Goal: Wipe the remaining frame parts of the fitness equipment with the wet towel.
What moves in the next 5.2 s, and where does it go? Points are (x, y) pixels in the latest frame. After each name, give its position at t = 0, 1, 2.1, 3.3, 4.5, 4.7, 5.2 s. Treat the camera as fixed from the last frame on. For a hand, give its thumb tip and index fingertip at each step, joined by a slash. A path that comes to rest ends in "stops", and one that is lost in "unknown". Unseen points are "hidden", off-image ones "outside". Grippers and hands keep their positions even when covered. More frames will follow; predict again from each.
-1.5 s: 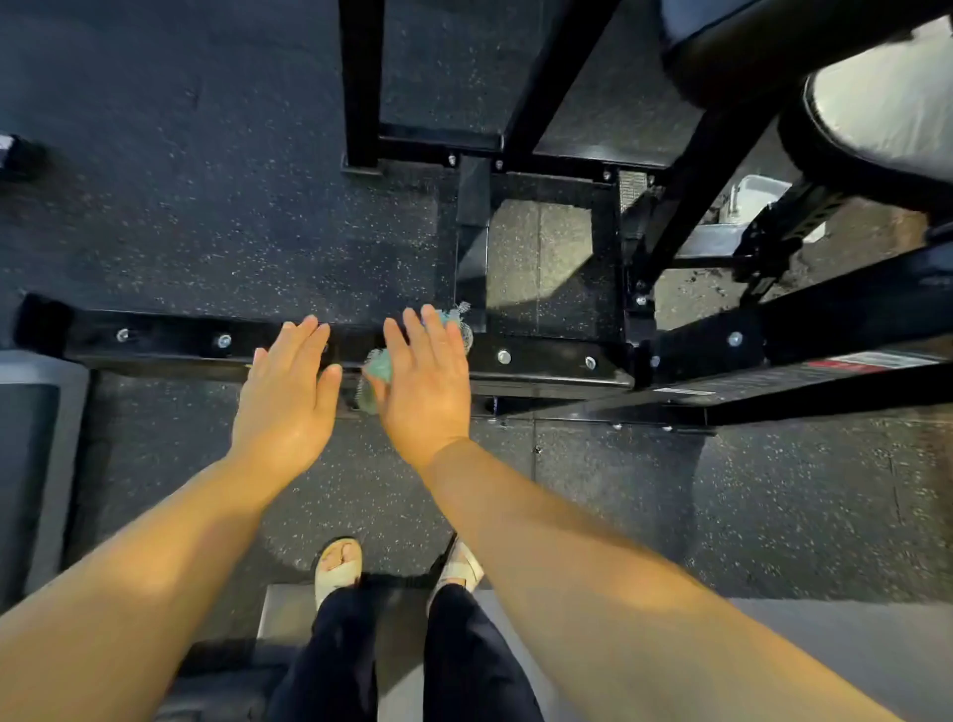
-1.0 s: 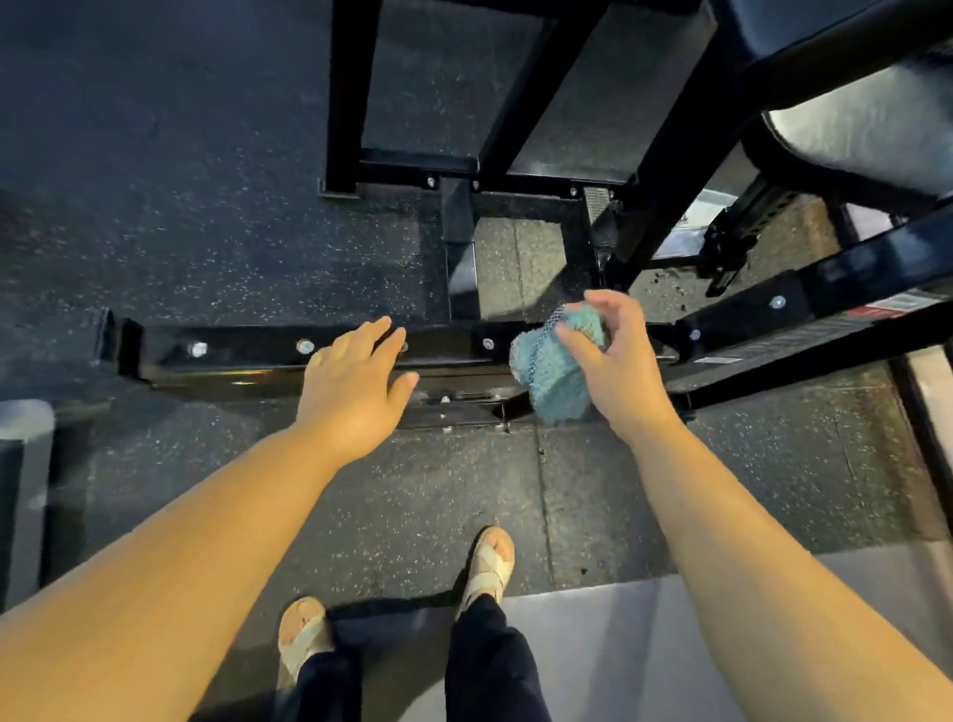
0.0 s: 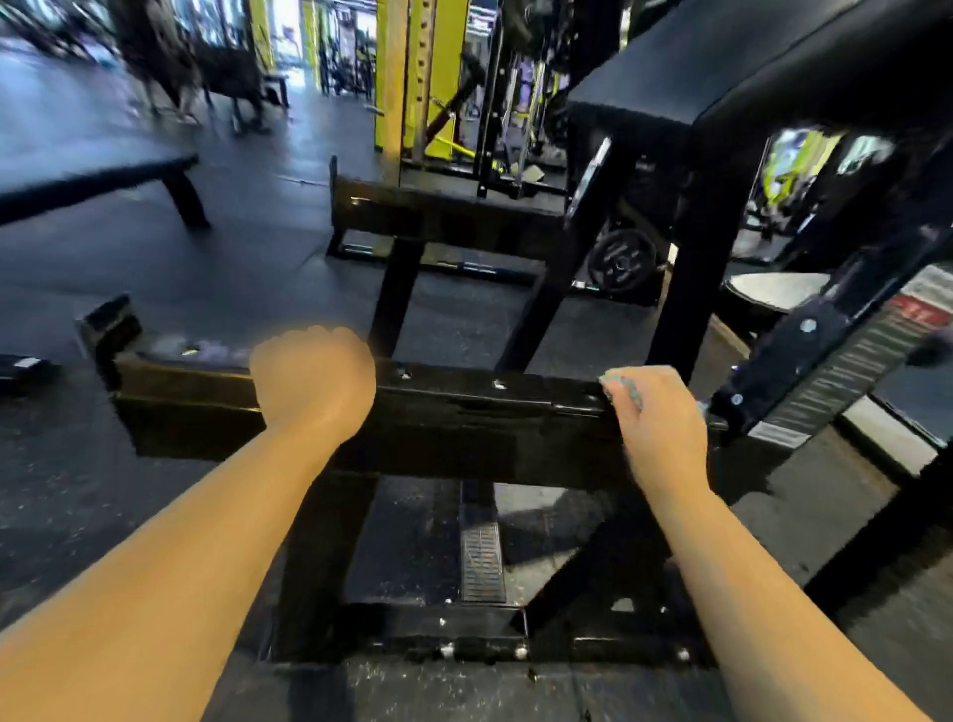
teal green towel: (631, 393) (462, 419) (617, 489) (551, 430) (200, 394) (466, 432) (381, 460)
left hand: (345, 337)/(339, 376) (434, 343)/(437, 337) (531, 378)/(516, 384) (377, 352)/(373, 333) (61, 415)/(84, 379) (169, 459)/(153, 408) (278, 532)/(287, 499)
right hand: (616, 376)/(616, 392) (458, 434)/(447, 404) (608, 472)/(647, 447) (532, 437)/(530, 411) (221, 417)/(140, 386) (445, 440)/(450, 402) (376, 465)/(360, 438)

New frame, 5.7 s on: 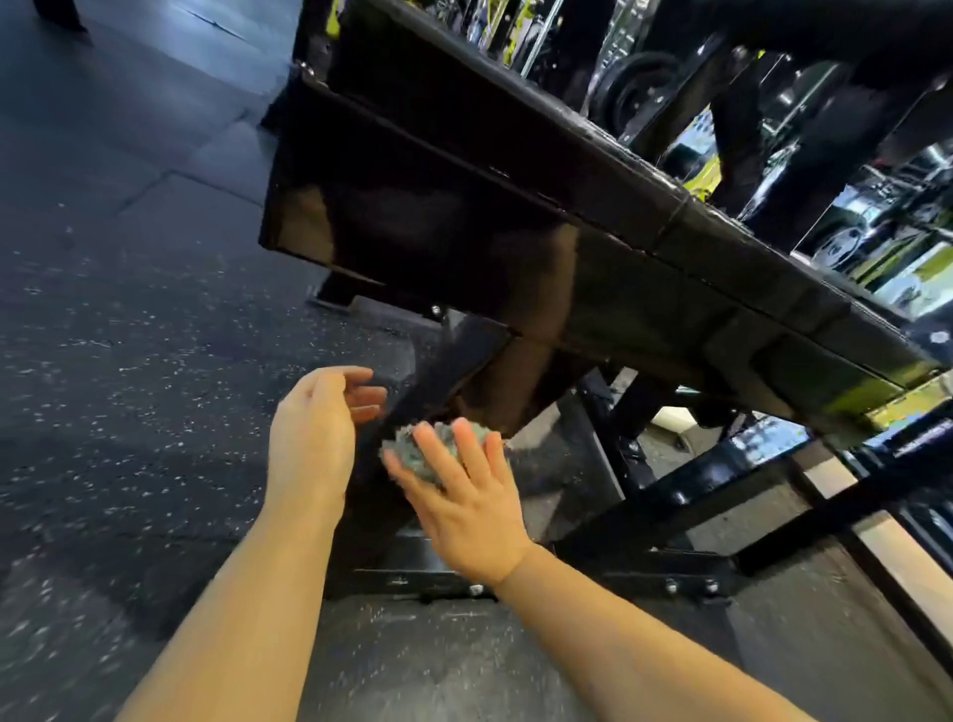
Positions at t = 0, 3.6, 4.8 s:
teal green towel: (441, 450) (348, 575) (467, 557)
left hand: (329, 377)/(371, 373) (295, 635)/(307, 645) (403, 577)/(398, 535)
right hand: (416, 474)/(390, 438) (340, 578)/(342, 579) (429, 573)/(440, 530)

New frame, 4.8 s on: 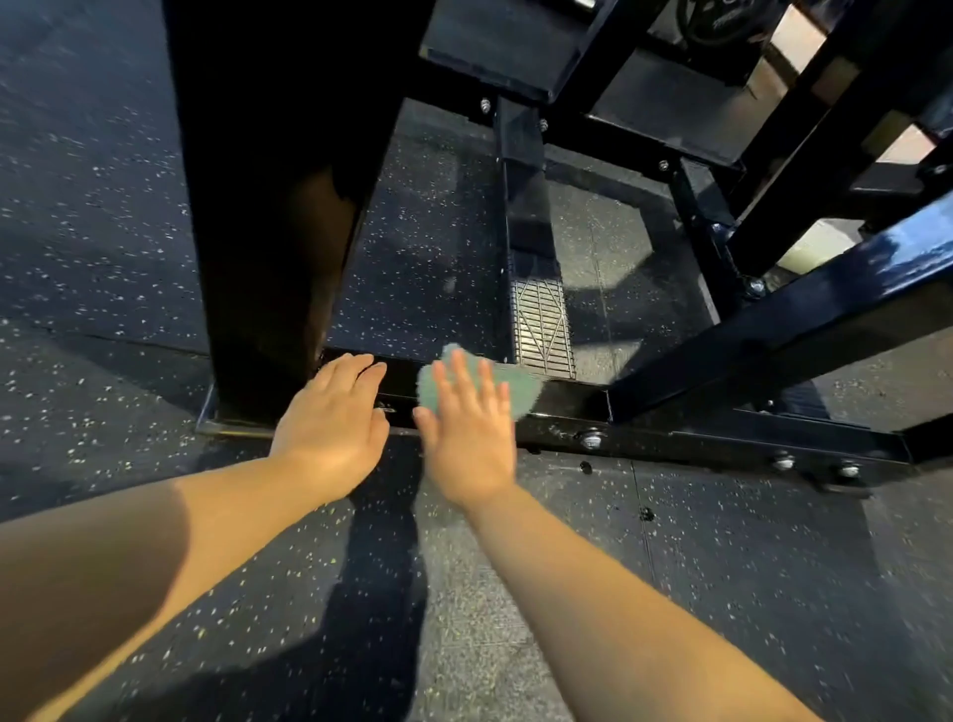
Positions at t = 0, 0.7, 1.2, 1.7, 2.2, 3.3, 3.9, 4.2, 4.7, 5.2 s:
teal green towel: (476, 387) (463, 400) (436, 378) (473, 386) (542, 410) (371, 385) (542, 406) (461, 408) (432, 393) (500, 396)
left hand: (381, 399)/(381, 351) (393, 396)/(388, 362) (376, 383)/(375, 358) (356, 411)/(366, 390) (361, 409)/(364, 374) (299, 448)/(316, 437) (389, 409)/(393, 358) (336, 455)/(347, 395) (296, 448)/(311, 417) (312, 444)/(337, 376)
right hand: (421, 401)/(443, 352) (431, 426)/(452, 371) (374, 419)/(382, 361) (409, 393)/(432, 368) (513, 415)/(545, 378) (307, 396)/(335, 335) (488, 407)/(520, 365) (458, 428)/(442, 397) (382, 428)/(377, 342) (458, 441)/(472, 366)

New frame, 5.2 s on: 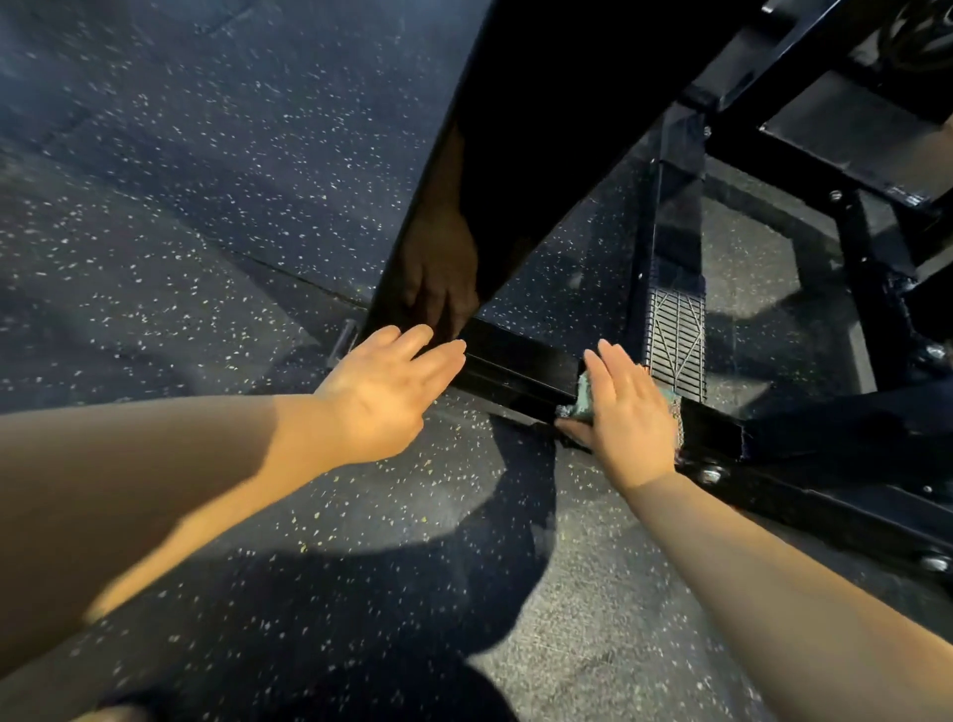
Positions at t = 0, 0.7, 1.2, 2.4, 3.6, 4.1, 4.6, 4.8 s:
teal green towel: (618, 405) (582, 398) (580, 407) (536, 396) (575, 407) (626, 404) (631, 404) (661, 415)
left hand: (435, 405)/(472, 345) (391, 402)/(430, 341) (405, 405)/(441, 343) (387, 430)/(423, 396) (469, 420)/(484, 400) (578, 399)/(570, 349) (596, 429)/(585, 365) (586, 422)/(578, 360)
right hand: (562, 439)/(594, 367) (522, 411)/(565, 341) (557, 438)/(573, 357) (542, 426)/(516, 386) (560, 441)/(565, 387) (621, 458)/(624, 387) (638, 484)/(641, 389) (669, 451)/(666, 368)

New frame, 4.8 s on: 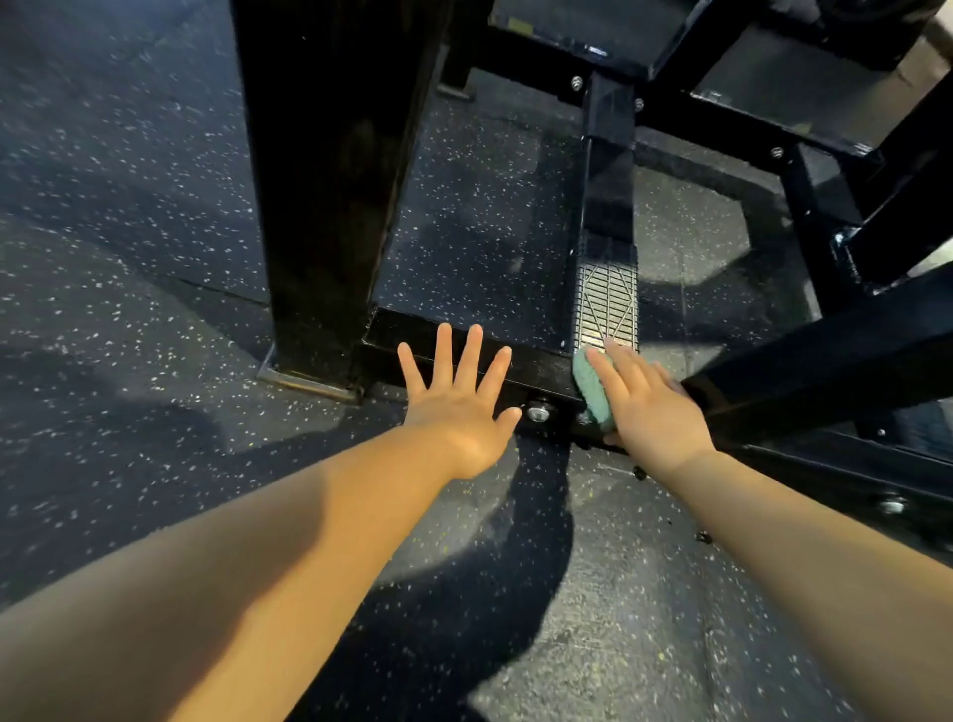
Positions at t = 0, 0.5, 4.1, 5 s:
teal green towel: (599, 387) (556, 377) (623, 446) (645, 399)
left hand: (513, 401)/(501, 341) (524, 411)/(505, 343) (544, 348)/(564, 354) (449, 368)/(463, 351)
right hand: (613, 424)/(595, 339) (563, 445)/(559, 347) (625, 384)/(613, 425) (590, 373)/(608, 363)

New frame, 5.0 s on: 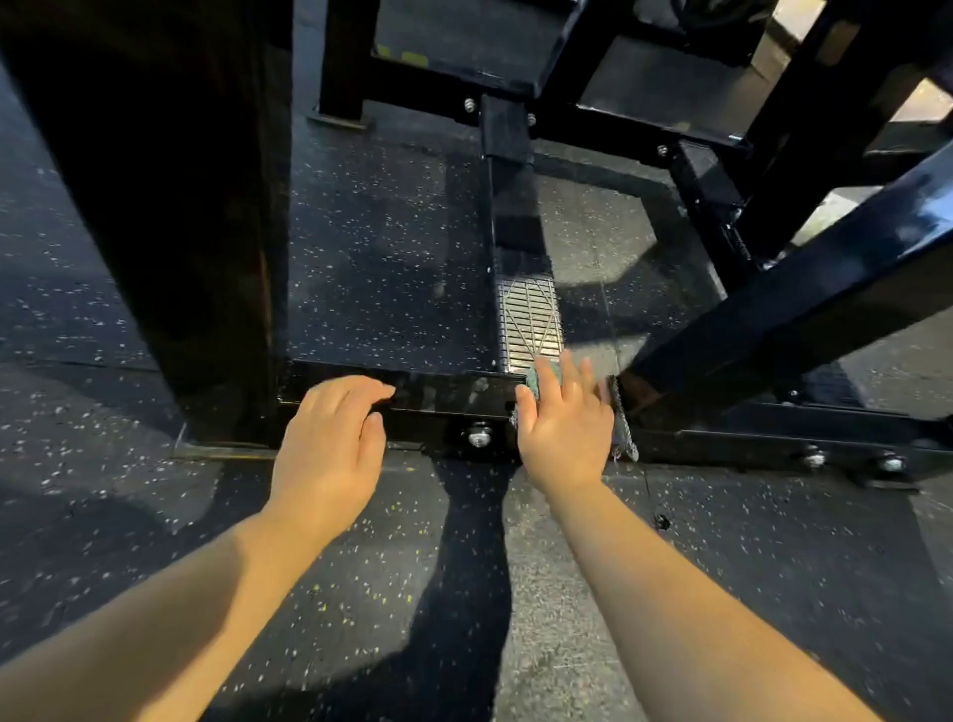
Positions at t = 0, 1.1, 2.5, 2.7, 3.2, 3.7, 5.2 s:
teal green towel: (573, 402) (363, 390) (824, 421) (722, 432) (684, 428) (760, 457) hidden
left hand: (370, 411)/(383, 389) (228, 466)/(256, 448) (665, 441)/(632, 357) (661, 440)/(626, 361) (690, 443)/(648, 358) (646, 432)/(645, 378) unknown
right hand: (517, 386)/(535, 372) (325, 459)/(288, 404) (753, 447)/(801, 398) (651, 450)/(667, 393) (689, 413)/(703, 418) (769, 426)/(736, 443) unknown

